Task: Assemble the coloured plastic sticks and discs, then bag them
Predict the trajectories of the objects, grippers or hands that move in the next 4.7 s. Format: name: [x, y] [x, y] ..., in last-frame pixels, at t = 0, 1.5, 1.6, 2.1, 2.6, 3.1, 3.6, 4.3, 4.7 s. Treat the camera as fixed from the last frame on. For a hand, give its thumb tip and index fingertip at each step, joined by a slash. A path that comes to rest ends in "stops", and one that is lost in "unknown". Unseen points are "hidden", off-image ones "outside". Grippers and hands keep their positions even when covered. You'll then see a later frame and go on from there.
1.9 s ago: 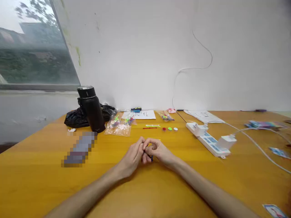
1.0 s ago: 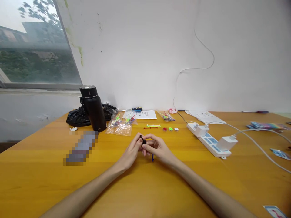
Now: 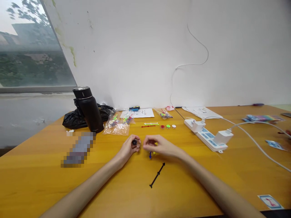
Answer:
black plastic stick: [158, 174] [152, 163] [145, 138] [152, 124] [150, 128] stops
black plastic disc: [135, 143] [135, 143] [134, 144] [133, 144] [133, 142] [135, 140] [171, 121] [181, 129] [180, 129]
blue plastic stick: [151, 155] [151, 155] [151, 155] [151, 155] [151, 155] [151, 155] [151, 155] [151, 155] [149, 149]
left hand: [137, 136]/[138, 139] [139, 138]/[139, 140] [139, 138]/[139, 140] [139, 139]/[139, 140] [136, 137]/[138, 139] [137, 136]/[143, 136] [136, 135]/[140, 137] [141, 139]/[144, 141] [146, 150]/[150, 148]
right hand: [144, 147]/[145, 149] [146, 147]/[142, 146] [152, 131]/[151, 130] [159, 123]/[158, 123] [153, 125]/[151, 125] [137, 144]/[136, 139] [171, 123]/[172, 120] [180, 128]/[181, 124] [158, 145]/[157, 143]

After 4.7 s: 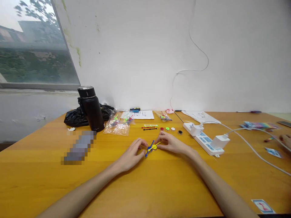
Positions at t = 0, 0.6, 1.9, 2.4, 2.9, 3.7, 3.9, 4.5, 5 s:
yellow plastic stick: [155, 147] [152, 153] [143, 141] [146, 142] [148, 144] [151, 148] [155, 144] [144, 140] [142, 136]
yellow plastic disc: [154, 147] [150, 153] [145, 142] hidden hidden hidden [145, 148] [142, 141] [138, 139]
left hand: [146, 151]/[149, 149] [144, 149]/[148, 147] [147, 145]/[148, 148] [146, 147]/[146, 152] [145, 146]/[147, 152] [147, 148]/[147, 154] [145, 149]/[148, 152] [144, 141]/[145, 143] [139, 134]/[139, 139]
right hand: [157, 146]/[156, 145] [155, 143]/[155, 151] [148, 145]/[144, 143] [147, 147]/[147, 145] [146, 147]/[145, 147] [148, 148]/[148, 150] [151, 151]/[152, 152] [148, 140]/[148, 141] [151, 135]/[151, 141]

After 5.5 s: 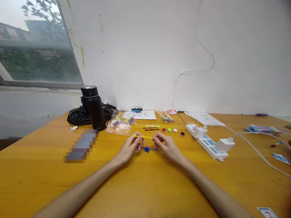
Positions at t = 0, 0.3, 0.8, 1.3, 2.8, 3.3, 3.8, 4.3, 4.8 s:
yellow plastic stick: [145, 137] [150, 131] [151, 128] stops
yellow plastic disc: [141, 140] [140, 140] hidden hidden [167, 124] [166, 129] [165, 136] stops
blue plastic stick: [148, 149] [148, 149] [148, 149] [148, 149] [148, 149] [148, 149] [142, 145] [141, 137] [142, 136]
blue plastic disc: [147, 150] [147, 150] [147, 150] [147, 150] [147, 150] [147, 150] [141, 145] [142, 139] [142, 137]
left hand: [142, 137]/[143, 142] [141, 136]/[143, 140] [142, 137]/[143, 140] [139, 135]/[139, 137] [137, 136]/[139, 141] [146, 152]/[147, 145] [143, 146]/[143, 146] [145, 143]/[145, 139] [143, 139]/[145, 139]
right hand: [154, 138]/[155, 143] [158, 132]/[157, 136] [155, 127]/[157, 132] [141, 143]/[140, 135] [165, 124]/[168, 125] [162, 130]/[166, 130] [144, 146]/[145, 147] [144, 139]/[141, 137] [143, 138]/[143, 135]

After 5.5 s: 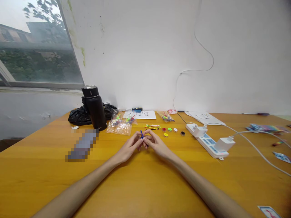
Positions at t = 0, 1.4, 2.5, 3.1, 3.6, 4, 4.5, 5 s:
blue plastic stick: [143, 137] [139, 135] [150, 123] [145, 131] stops
blue plastic disc: [142, 137] [138, 138] [140, 143] [141, 146] [142, 145] [141, 138] [147, 134] [160, 127]
left hand: [143, 139]/[145, 139] [138, 135]/[140, 138] [142, 137]/[141, 144] [143, 139]/[142, 147] [143, 139]/[142, 146] [140, 136]/[142, 139] [140, 135]/[144, 140] [140, 135]/[145, 141]
right hand: [144, 139]/[143, 137] [143, 136]/[140, 135] [157, 124]/[156, 127] [153, 133]/[150, 133] [155, 131]/[153, 126] [143, 142]/[138, 136] [146, 136]/[149, 134] [157, 127]/[159, 129]

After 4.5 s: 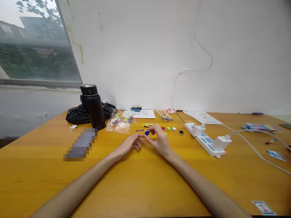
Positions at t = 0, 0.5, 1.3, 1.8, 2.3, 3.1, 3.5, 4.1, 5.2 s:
blue plastic disc: [147, 133] [160, 125] hidden hidden [172, 135] stops
left hand: [140, 133]/[144, 138] [140, 134]/[144, 139] [141, 134]/[145, 140] [140, 135]/[144, 141] [141, 142]/[143, 146] [141, 143]/[143, 147] stops
right hand: [146, 135]/[148, 133] [157, 125]/[159, 128] [170, 135]/[172, 134] [170, 131]/[172, 132] [153, 144]/[158, 148] stops

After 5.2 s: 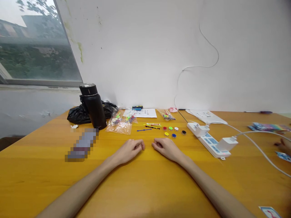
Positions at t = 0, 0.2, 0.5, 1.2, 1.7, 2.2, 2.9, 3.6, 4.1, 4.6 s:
red plastic stick: [153, 126] [153, 126] [153, 126] [153, 126] [153, 125] [156, 120] [140, 133] [143, 140] [142, 138] [144, 135]
red plastic disc: [165, 128] [165, 128] [165, 128] hidden hidden hidden hidden [141, 137] [141, 139] [143, 140]
left hand: [141, 146]/[144, 150] [141, 146]/[144, 150] [142, 147]/[145, 150] [142, 147]/[145, 150] [142, 147]/[145, 150] [143, 146]/[145, 150] [145, 142]/[144, 141] [141, 137]/[141, 135] [143, 139]/[144, 140] [144, 140]/[145, 137]
right hand: [153, 143]/[159, 149] [153, 144]/[159, 148] [154, 142]/[159, 147] [161, 128]/[159, 124] [160, 126]/[158, 126] [161, 120]/[160, 120] [145, 139]/[146, 141] [147, 145]/[148, 146] [148, 143]/[147, 142] [148, 138]/[146, 137]

